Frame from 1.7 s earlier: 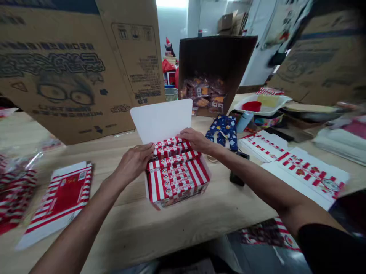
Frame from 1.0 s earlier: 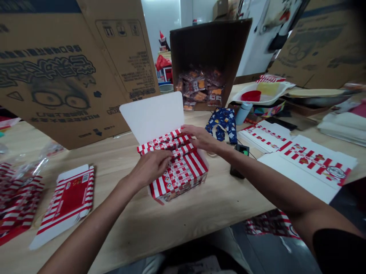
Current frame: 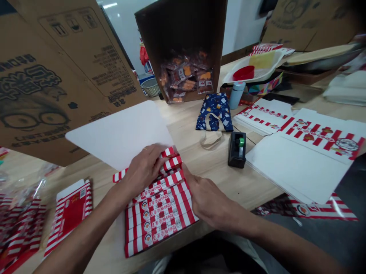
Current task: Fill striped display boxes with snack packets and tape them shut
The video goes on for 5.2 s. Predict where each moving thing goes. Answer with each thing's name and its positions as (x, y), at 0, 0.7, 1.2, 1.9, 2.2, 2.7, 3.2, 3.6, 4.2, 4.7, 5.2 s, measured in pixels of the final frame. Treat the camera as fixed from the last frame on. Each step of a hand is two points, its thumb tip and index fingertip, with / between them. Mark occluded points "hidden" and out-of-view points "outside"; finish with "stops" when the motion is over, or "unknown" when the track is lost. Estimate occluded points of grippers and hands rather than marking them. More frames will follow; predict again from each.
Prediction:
red and white striped display box: (157, 202) (159, 202) (152, 206) (150, 206) (156, 203) (154, 199) (155, 198) (157, 202) (158, 204) (154, 203) (167, 175)
row of striped snack packs: (158, 199) (160, 202) (154, 207) (152, 210) (156, 209) (155, 202) (156, 202) (159, 205) (160, 210) (155, 210) (155, 210)
left hand: (166, 158)/(169, 152) (137, 182)/(146, 168) (145, 215)/(153, 198) (154, 202)/(161, 190) (169, 190)/(183, 177) (169, 180)/(178, 165) (170, 180)/(181, 167) (153, 206)/(151, 183) (146, 208)/(148, 183) (98, 214)/(113, 200) (137, 170)/(141, 160)
right hand: (190, 202)/(175, 167) (193, 191)/(176, 170) (187, 209)/(170, 188) (204, 167)/(191, 152) (200, 190)/(189, 162) (193, 196)/(183, 183) (197, 199)/(189, 190) (187, 197)/(173, 178) (173, 187)/(168, 172) (179, 200)/(168, 185) (178, 149)/(177, 139)

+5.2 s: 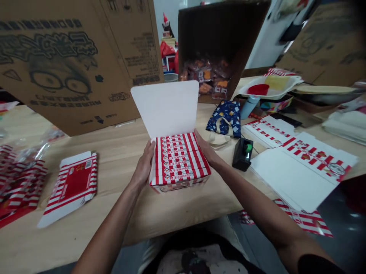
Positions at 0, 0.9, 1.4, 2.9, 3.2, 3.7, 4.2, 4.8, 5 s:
red and white striped display box: (178, 160) (177, 158) (175, 158) (177, 156) (178, 154) (178, 153) (179, 153) stops
right hand: (195, 138)/(193, 129) (194, 138)/(193, 135) (188, 157)/(183, 144) (207, 163)/(190, 157) (207, 163)/(191, 158) (209, 163)/(192, 156) (208, 165)/(192, 157) (208, 161)/(193, 155) (209, 161)/(193, 155)

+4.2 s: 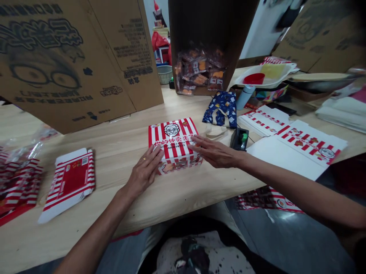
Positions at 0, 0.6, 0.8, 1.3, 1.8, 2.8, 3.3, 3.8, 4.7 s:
red and white striped display box: (174, 145) (175, 143) (176, 143) (174, 139) stops
left hand: (158, 167)/(164, 153) (155, 165)/(164, 154) (151, 164)/(163, 155) (175, 158)/(183, 148) (184, 151)/(189, 147) (185, 154)/(185, 152) (183, 150)/(183, 153) (181, 152)/(184, 147) (175, 154)/(174, 139)
right hand: (203, 155)/(188, 148) (203, 152)/(188, 146) (204, 151)/(189, 146) (208, 153)/(195, 146) (243, 147)/(243, 147) (236, 158)/(236, 160) (192, 150)/(191, 136) (185, 149)/(186, 135) (205, 145)/(197, 134)

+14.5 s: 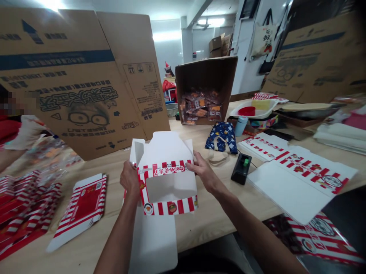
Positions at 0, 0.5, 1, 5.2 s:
unfolded striped display box blank: (165, 186) (168, 191) (173, 198) outside
right hand: (185, 165)/(185, 153) (239, 137)/(214, 125) (185, 168)/(178, 166) (232, 202)/(219, 203)

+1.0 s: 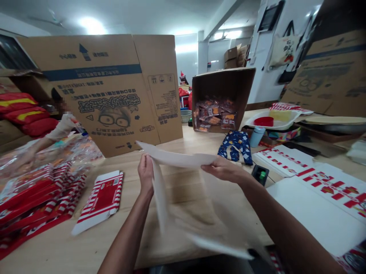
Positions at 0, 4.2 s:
unfolded striped display box blank: (189, 198) outside
right hand: (201, 171)/(194, 168) (248, 211)/(233, 211)

